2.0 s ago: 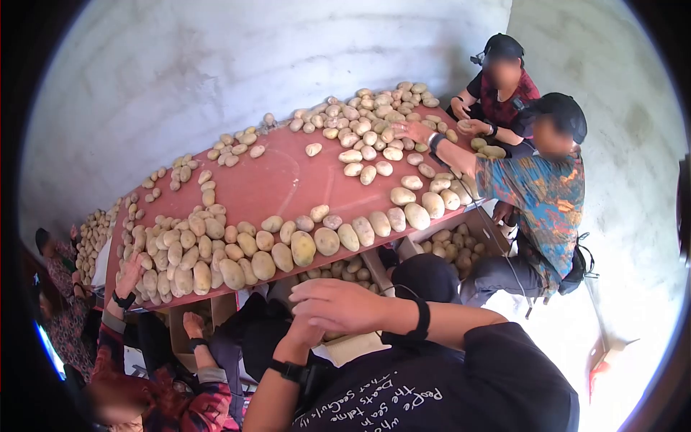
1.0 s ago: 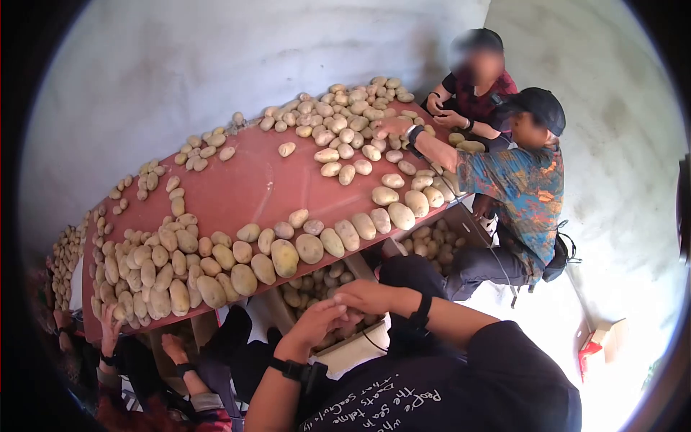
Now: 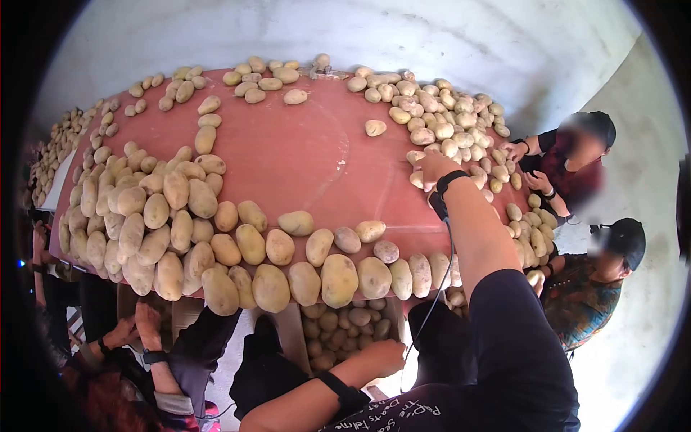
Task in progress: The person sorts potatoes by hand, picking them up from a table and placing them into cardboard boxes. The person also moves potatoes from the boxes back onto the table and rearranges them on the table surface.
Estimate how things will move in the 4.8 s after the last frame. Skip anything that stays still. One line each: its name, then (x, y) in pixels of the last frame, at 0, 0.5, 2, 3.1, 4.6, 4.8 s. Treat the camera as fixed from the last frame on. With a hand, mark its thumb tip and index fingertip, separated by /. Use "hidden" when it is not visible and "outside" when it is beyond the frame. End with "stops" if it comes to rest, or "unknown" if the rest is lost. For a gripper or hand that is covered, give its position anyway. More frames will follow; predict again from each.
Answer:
pale oval potato: (416, 158) (407, 186) hidden (404, 227) stops
cream oval potato: (418, 178) (412, 209) (384, 248) (407, 247) stops
small brownish potato: hidden hidden hidden (379, 326) (374, 274) (374, 274)
pinkish mottled potato: hidden hidden hidden hidden (346, 338) (371, 285)
left hand: (402, 363)/(398, 355) (402, 374)/(397, 366) (398, 347)/(398, 335) (252, 305)/(269, 290) stops
right hand: (431, 189)/(417, 174) (427, 220)/(411, 200) (388, 255)/(386, 243) (379, 334)/(385, 305) (355, 346)/(359, 340) (380, 298)/(385, 294)

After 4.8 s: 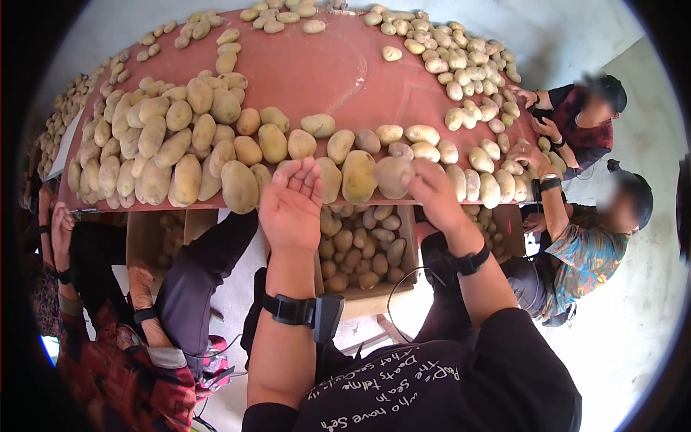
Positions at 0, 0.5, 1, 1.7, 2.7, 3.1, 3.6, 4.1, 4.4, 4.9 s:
pinkish mottled potato: (394, 176) (394, 148) stops
large greyish potato: hidden hidden hidden (349, 161) (320, 133) stops
round tan potato: hidden hidden hidden hidden hidden (346, 250) (298, 150) (264, 156) (271, 169) (271, 169)
orange-tan oval potato: hidden hidden hidden hidden hidden hidden (275, 140) (255, 136) (287, 146) (287, 146)
left hand: (276, 179)/(295, 162) (281, 176)/(298, 160) (286, 174)/(303, 160) (269, 186)/(278, 174) (292, 184)/(293, 174) (287, 189)/(285, 178) (271, 195)/(271, 181) (266, 195)/(263, 183) (266, 196)/(262, 185) (276, 200)/(269, 198)
right hand: (405, 180)/(409, 181) (386, 242)/(380, 236) (384, 251)/(384, 247) (360, 178)/(369, 158) (340, 249)/(349, 230) (345, 260)/(350, 237) (285, 183)/(286, 132) (269, 168)/(260, 137) (300, 188)/(283, 162) (333, 234)/(334, 214)

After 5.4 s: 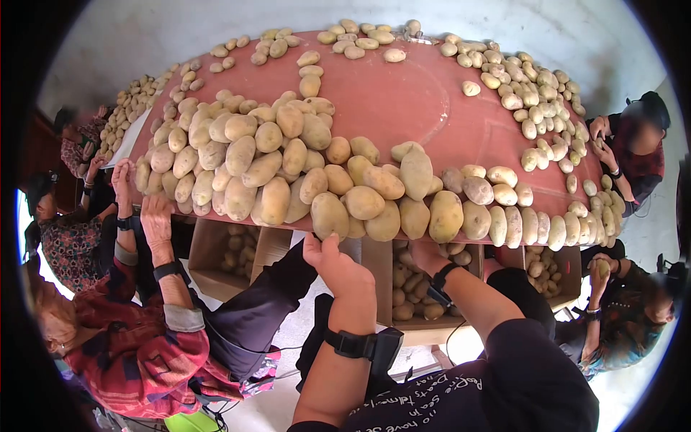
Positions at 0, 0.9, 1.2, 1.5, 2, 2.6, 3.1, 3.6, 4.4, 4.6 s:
large oblong tan potato: (329, 217) (329, 217) (329, 212) (332, 189) (340, 172) (335, 177) (336, 185) stops
left hand: (331, 235)/(312, 229) (328, 235)/(316, 223) (321, 236)/(319, 225) (311, 238)/(319, 220) (320, 232)/(328, 216) (332, 225)/(335, 210) (330, 225)/(331, 209) (332, 227)/(331, 208) (327, 228)/(332, 214) (334, 230)/(337, 219)
right hand: (408, 242)/(406, 229) (415, 190)/(408, 171) (332, 241)/(319, 197) (320, 216)/(323, 160) (333, 188)/(343, 156) (359, 216)/(347, 163) (353, 206)/(334, 176) (361, 213)/(360, 186) (407, 240)/(399, 229) (436, 299)/(429, 293)

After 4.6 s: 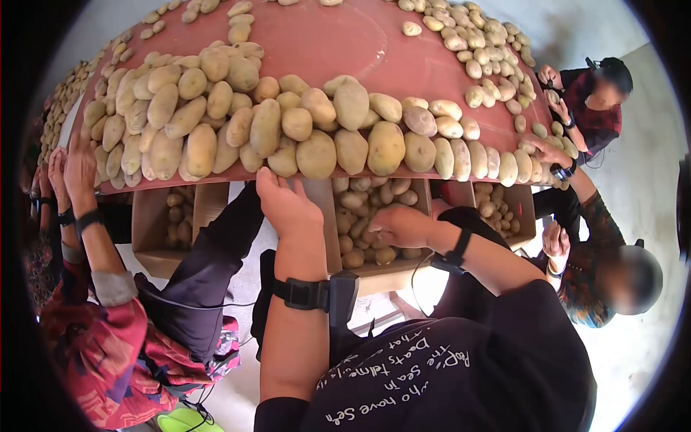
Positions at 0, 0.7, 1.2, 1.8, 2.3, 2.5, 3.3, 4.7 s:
round pinkish-brown potato: hidden hidden (394, 149) (376, 127) stops
left hand: (262, 169)/(267, 160) (276, 166)/(264, 163) (306, 168)/(315, 161) (308, 170)/(312, 172) (421, 199)/(420, 192) (420, 187)/(420, 181) (428, 193)/(420, 186) (412, 186)/(399, 199)
right hand: (385, 239)/(377, 233) (372, 242)/(364, 229) (386, 161)/(404, 138) (398, 170)/(396, 158) (393, 218)/(395, 211) (395, 221)/(397, 216) (464, 157)/(470, 136) (455, 113)/(432, 78)

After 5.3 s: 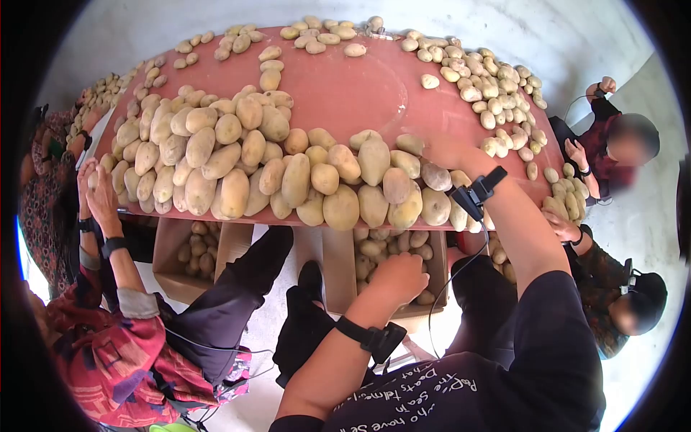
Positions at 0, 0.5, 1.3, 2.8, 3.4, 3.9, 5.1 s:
pale yellow potato: (410, 144) (418, 130) (398, 138) (417, 138) stops
large yellow-tan potato: hidden hidden hidden (376, 243) (393, 192) stops
left hand: (425, 276)/(413, 273) (428, 293)/(425, 289) (432, 291)/(425, 283) (392, 257)/(382, 254) (395, 227)/(377, 205) (375, 218)/(369, 200) (452, 270)/(454, 262)
right hand: (421, 151)/(406, 135) (400, 201)/(393, 165) (407, 140)/(398, 127) (378, 250)/(381, 240) (399, 190)/(413, 177) (411, 204)/(408, 198) (379, 253)/(379, 243)

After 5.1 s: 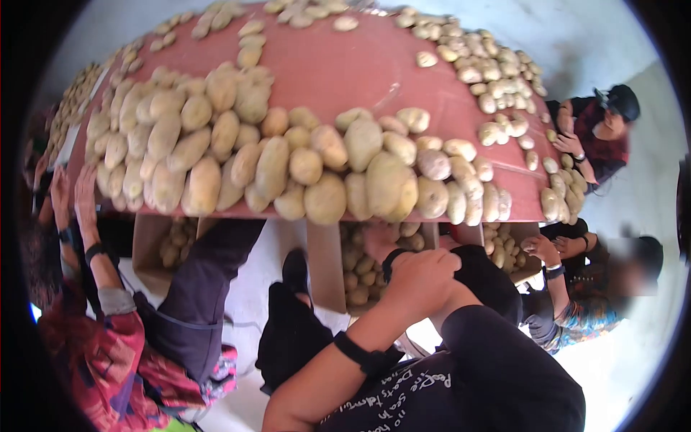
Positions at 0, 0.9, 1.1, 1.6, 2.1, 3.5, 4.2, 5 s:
pale oblong potato: hidden (462, 151) (443, 131) (446, 132) stops
small pale potato: hidden hidden hidden hidden hidden (516, 163) (481, 145) (476, 139)
left hand: (451, 274)/(454, 265) (421, 227)/(424, 217) (415, 221)/(420, 210) (405, 223)/(407, 215) (426, 316)/(425, 310) (434, 312)/(428, 303) (430, 302)/(425, 296) (424, 312)/(420, 303)
right hand: (367, 242)/(367, 231) (473, 171)/(465, 139) (450, 136)/(448, 118) (458, 152)/(462, 144) (419, 265)/(411, 262) (516, 174)/(523, 157) (482, 152)/(490, 144) (385, 229)/(388, 220)

